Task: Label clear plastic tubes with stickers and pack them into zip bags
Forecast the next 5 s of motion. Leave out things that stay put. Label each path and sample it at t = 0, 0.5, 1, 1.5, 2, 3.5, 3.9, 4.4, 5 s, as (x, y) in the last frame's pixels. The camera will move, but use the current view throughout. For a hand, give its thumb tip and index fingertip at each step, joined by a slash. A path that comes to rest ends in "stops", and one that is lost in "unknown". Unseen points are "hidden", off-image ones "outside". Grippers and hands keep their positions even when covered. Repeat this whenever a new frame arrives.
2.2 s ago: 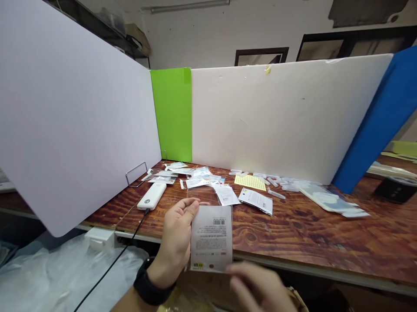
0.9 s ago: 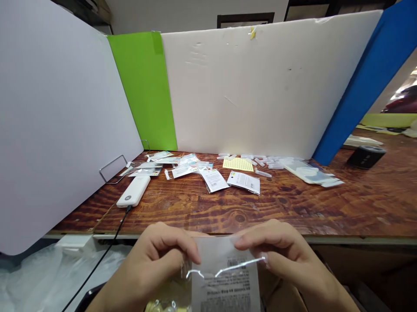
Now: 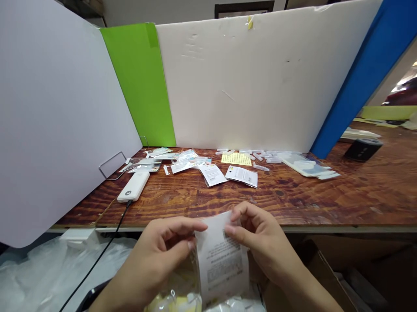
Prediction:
clear bag with printed card: (223, 258) (209, 250) (228, 172) stops
clear bag with printed card: (181, 166) (181, 166) (181, 166) (206, 192) (244, 249) (226, 243) (217, 256) (204, 234) (231, 277)
white adhesive backing strip: hidden hidden hidden hidden (236, 178) (229, 214) (256, 215) hidden hidden
left hand: (199, 242)/(207, 231) (193, 212)/(198, 202) (166, 172)/(169, 169) (192, 163)/(197, 161) (217, 184)/(209, 167) (220, 236)/(240, 225) (213, 214)/(221, 212) (195, 190)/(193, 191) (221, 226)/(223, 216)
right hand: (223, 229)/(233, 225) (223, 226)/(219, 229) (226, 217)/(220, 210) (223, 201)/(225, 169) (253, 213)/(249, 192) (241, 223)/(229, 224) (290, 205)/(284, 210) (231, 250)/(227, 266) (251, 239)/(242, 226)

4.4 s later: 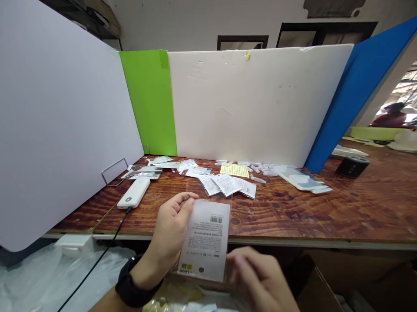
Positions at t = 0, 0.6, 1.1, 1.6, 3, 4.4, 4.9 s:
clear bag with printed card: (206, 240) (230, 281) (244, 285) (241, 288) (227, 262) (215, 171) (215, 171)
left hand: (198, 197)/(196, 198) (223, 231)/(223, 223) (215, 250)/(228, 261) (212, 254)/(231, 267) (233, 236)/(227, 236) unknown
right hand: (231, 257)/(227, 274) (250, 245)/(241, 234) (266, 262)/(263, 261) (271, 266)/(260, 267) (235, 239)/(243, 242) (197, 193)/(194, 194) (179, 180)/(180, 178)

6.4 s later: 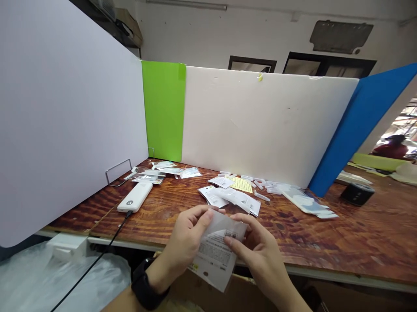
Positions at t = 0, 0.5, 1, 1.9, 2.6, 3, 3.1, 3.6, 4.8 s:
clear bag with printed card: (218, 249) (216, 243) (233, 251) (207, 251) (205, 238) (207, 234) (211, 243) (219, 278) (226, 295)
white adhesive backing strip: hidden hidden (235, 222) (268, 222) hidden hidden hidden hidden hidden
left hand: (215, 210)/(223, 211) (212, 206)/(218, 210) (227, 237)/(239, 236) (209, 207)/(207, 216) (199, 201)/(197, 208) (198, 199)/(198, 206) (203, 204)/(203, 211) (218, 226)/(218, 234) (218, 252)/(216, 256)
right hand: (227, 235)/(229, 221) (245, 222)/(243, 208) (242, 227)/(234, 226) (288, 227)/(287, 228) unknown

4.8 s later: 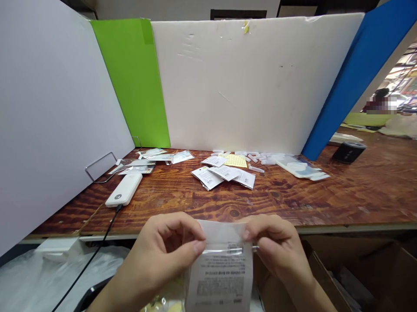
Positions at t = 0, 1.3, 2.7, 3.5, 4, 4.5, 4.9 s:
clear bag with printed card: (220, 270) (207, 250) (219, 170) stops
clear bag with printed card: (162, 157) (162, 157) (162, 157) (162, 155) (171, 159) (209, 162) (202, 206)
left hand: (203, 238)/(202, 242) (199, 211)/(194, 208) (182, 216)/(188, 212) (166, 164)/(166, 160) (157, 172)/(165, 163) (198, 186)/(214, 164) (194, 177)/(201, 173)
right hand: (257, 242)/(248, 241) (229, 225)/(224, 219) (216, 191)/(209, 186) (217, 187)/(211, 188) (215, 191)/(206, 194) (209, 187)/(200, 164) (212, 211)/(217, 178)

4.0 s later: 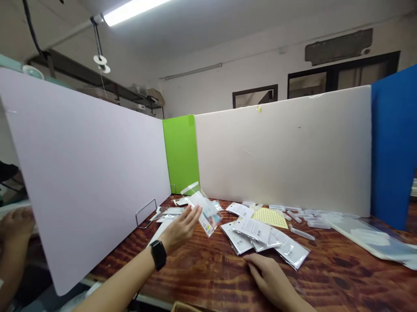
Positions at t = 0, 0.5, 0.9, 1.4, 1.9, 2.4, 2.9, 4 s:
clear bag with printed card: (204, 212) (239, 235) (231, 283) (222, 297) outside (236, 311) outside outside
left hand: (192, 225)/(199, 216) (230, 253)/(242, 233) (226, 243)/(231, 237) (230, 266)/(233, 264) (229, 261)/(237, 263) (234, 265)/(234, 256) outside/(273, 292) outside/(274, 287)
right hand: (250, 258)/(240, 259) (239, 254)/(231, 227) (245, 286)/(248, 244) (235, 285)/(236, 261) (242, 297)/(240, 270) (268, 290)/(258, 275) (275, 298)/(266, 297) (272, 292)/(263, 300)

